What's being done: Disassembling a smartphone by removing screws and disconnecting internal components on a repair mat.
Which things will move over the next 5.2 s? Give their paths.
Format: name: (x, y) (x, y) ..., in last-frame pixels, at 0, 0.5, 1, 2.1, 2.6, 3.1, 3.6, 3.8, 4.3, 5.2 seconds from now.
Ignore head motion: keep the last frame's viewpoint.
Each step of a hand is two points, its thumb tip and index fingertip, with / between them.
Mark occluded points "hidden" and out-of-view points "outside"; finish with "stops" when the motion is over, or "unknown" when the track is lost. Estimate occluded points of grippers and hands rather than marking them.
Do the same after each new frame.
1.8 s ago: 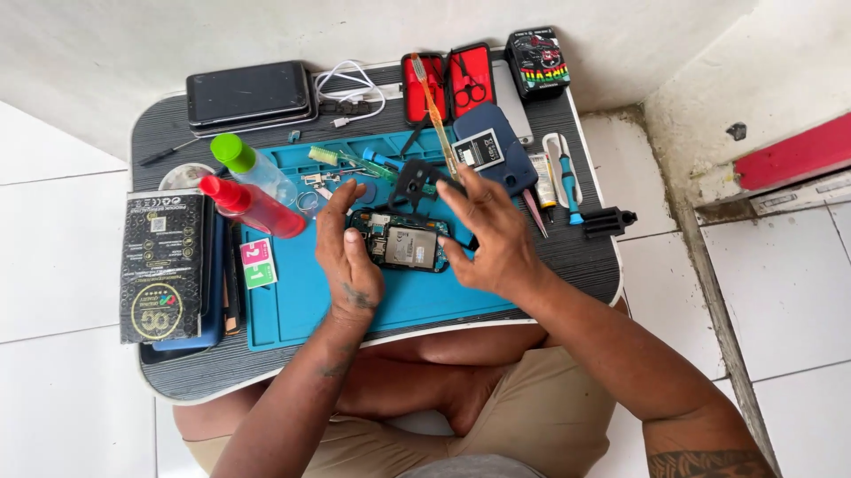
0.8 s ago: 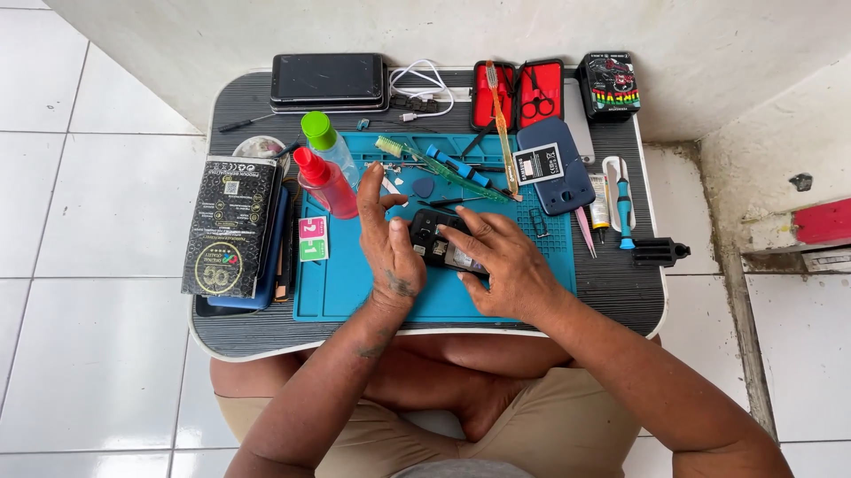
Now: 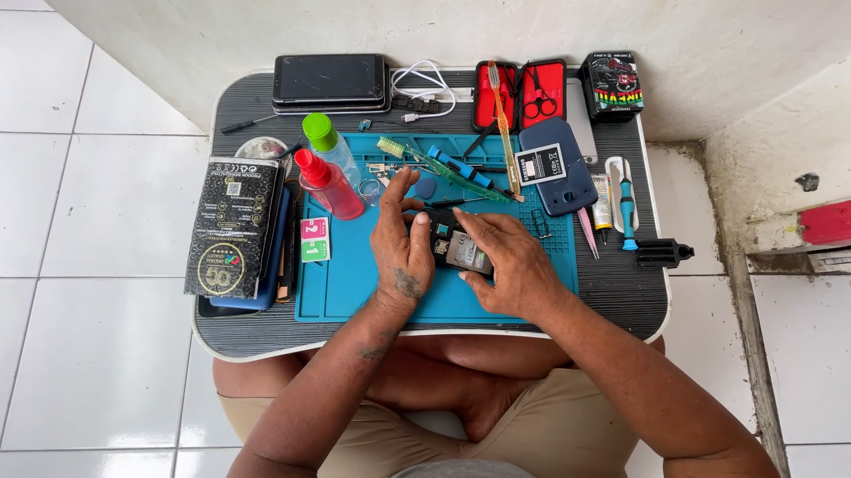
left hand: (413, 212)/(403, 171) (433, 212)/(429, 178) (423, 206)/(420, 175) (427, 230)/(427, 198) (428, 229)/(426, 209) (429, 234)/(427, 196) (444, 235)/(414, 210) (440, 234)/(416, 212) (429, 231)/(417, 214) (457, 249)/(435, 212)

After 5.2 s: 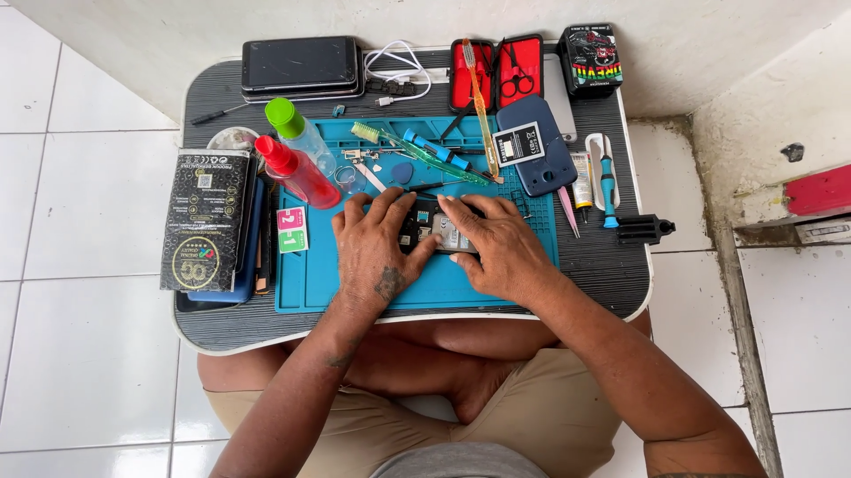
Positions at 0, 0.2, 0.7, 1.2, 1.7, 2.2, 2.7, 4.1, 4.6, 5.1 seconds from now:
blue precision screwdriver: (437, 150) (437, 150) (437, 150) (437, 150) (437, 150) (437, 150) (432, 147) (499, 98) (482, 138) (482, 140)
left hand: (436, 236)/(413, 199) (443, 244)/(413, 198) (448, 248)/(411, 197) (445, 243)/(410, 197) (433, 224)/(410, 194) (429, 204)/(425, 187) (392, 173)/(408, 165) (400, 174)/(408, 160) (382, 169)/(394, 141) (374, 176)/(367, 134)
right hand: (459, 256)/(441, 201) (459, 256)/(443, 199) (459, 256)/(450, 197) (462, 255)/(452, 190) (474, 221)/(461, 184) (471, 156)/(459, 131) (448, 152)/(435, 133) (498, 108)/(524, 37) (476, 144)/(487, 96) (474, 143)/(485, 106)

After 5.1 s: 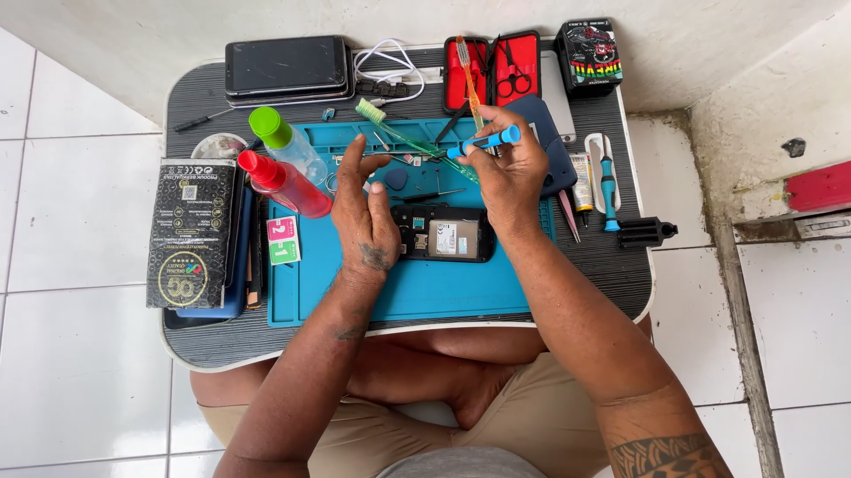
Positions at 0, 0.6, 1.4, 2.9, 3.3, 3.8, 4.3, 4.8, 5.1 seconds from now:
blue precision screwdriver: (479, 145) (445, 159) (437, 160) (483, 156) (482, 157) (489, 149) stops
left hand: (367, 185)/(358, 142) (357, 196)/(330, 143) (360, 196)/(336, 142) (398, 179)/(400, 174) (398, 178)/(402, 179) (398, 177)/(403, 179) (405, 178)/(408, 177) stops
right hand: (471, 147)/(482, 109) (449, 160)/(451, 148) (436, 166)/(436, 154) (492, 158)/(497, 121) (490, 159)/(494, 124) (498, 150)/(511, 98) (507, 141)/(525, 93) stops

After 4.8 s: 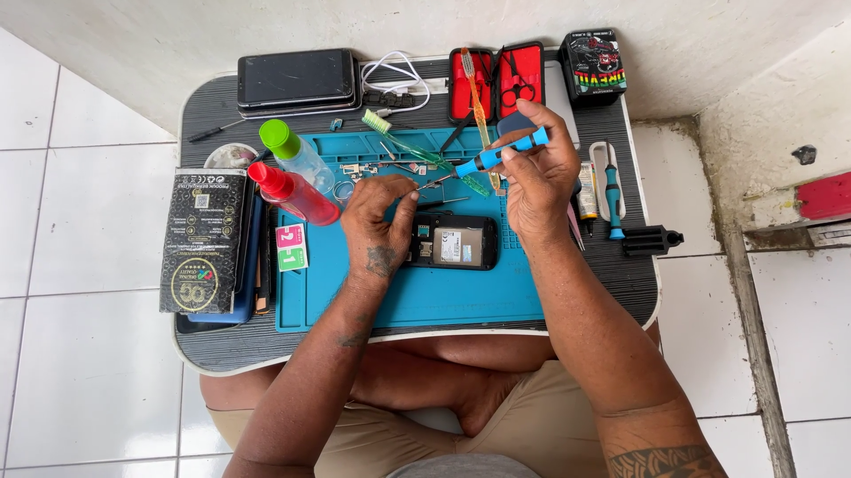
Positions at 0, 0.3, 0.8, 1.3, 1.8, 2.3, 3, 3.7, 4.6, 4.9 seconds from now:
blue precision screwdriver: (496, 155) (497, 156) (496, 156) (496, 157) (494, 158) (492, 160) (493, 158) (499, 158) (575, 181) (567, 186)
left hand: (414, 188)/(417, 187) (413, 187)/(418, 187) (412, 189)/(417, 188) (412, 188)/(415, 188) (411, 188)/(414, 187) (412, 187)/(415, 186) (416, 189)/(419, 187) (419, 190)/(419, 183) (488, 266)/(471, 236) (486, 271)/(476, 226)
right hand: (507, 152)/(524, 106) (509, 151)/(526, 108) (508, 152)/(525, 107) (506, 152)/(524, 107) (505, 154)/(522, 108) (500, 157)/(519, 114) (502, 153)/(516, 117) (507, 152)/(523, 114) (580, 173)/(605, 135) (572, 176)/(596, 140)

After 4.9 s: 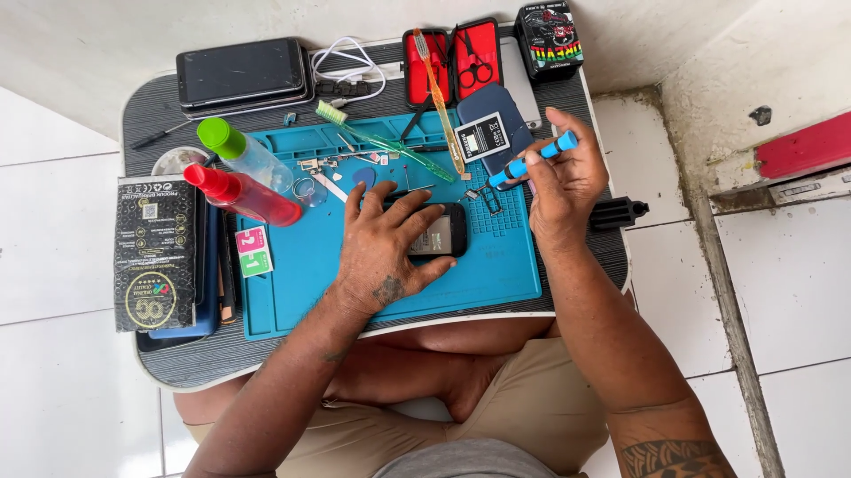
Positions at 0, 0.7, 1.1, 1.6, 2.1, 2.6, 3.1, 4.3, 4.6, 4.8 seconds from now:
blue precision screwdriver: (528, 163) (524, 167) (523, 168) (520, 172) (518, 173) (508, 175) (503, 175) (507, 167) (516, 161) (515, 162)
right hand: (531, 154)/(552, 114) (529, 155)/(548, 117) (526, 158)/(546, 120) (521, 161)/(541, 123) (517, 166)/(537, 123) (507, 168)/(525, 124) (500, 166)/(516, 125) (508, 159)/(528, 111) (522, 150)/(543, 104) (521, 152)/(542, 105)

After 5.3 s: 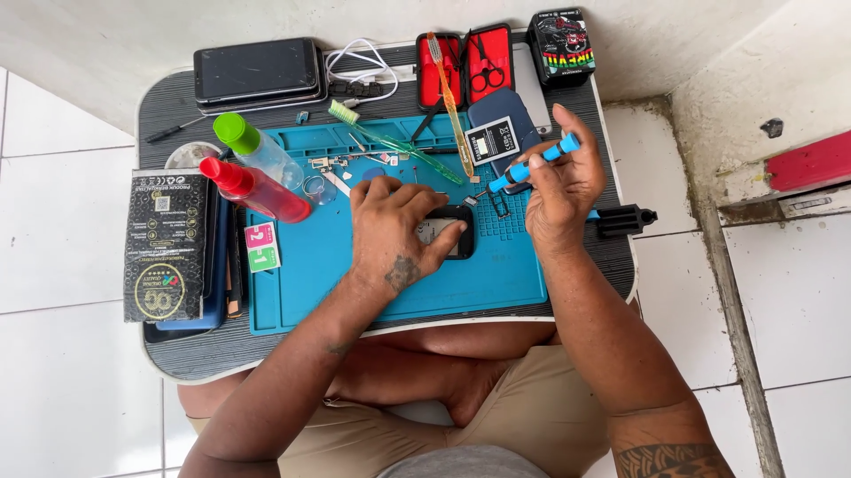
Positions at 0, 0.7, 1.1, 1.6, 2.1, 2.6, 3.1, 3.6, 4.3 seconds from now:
blue precision screwdriver: (531, 166) (530, 163) (535, 160) (534, 160) (531, 163) (528, 166) (519, 176) (526, 173) (517, 188)
left hand: (463, 223)/(445, 205) (464, 207)/(456, 205) (461, 205)/(454, 206) (458, 200)/(453, 209) (456, 201)/(450, 211) (455, 199)/(450, 212) (456, 200)/(447, 215) (465, 212)/(450, 206) (468, 239)/(452, 199)
right hand: (536, 157)/(561, 113) (537, 154)/(564, 108) (546, 150)/(573, 104) (543, 152)/(573, 103) (539, 155)/(569, 105) (532, 159)/(563, 108) (520, 171)/(550, 123) (528, 167)/(557, 121) (515, 183)/(540, 133)

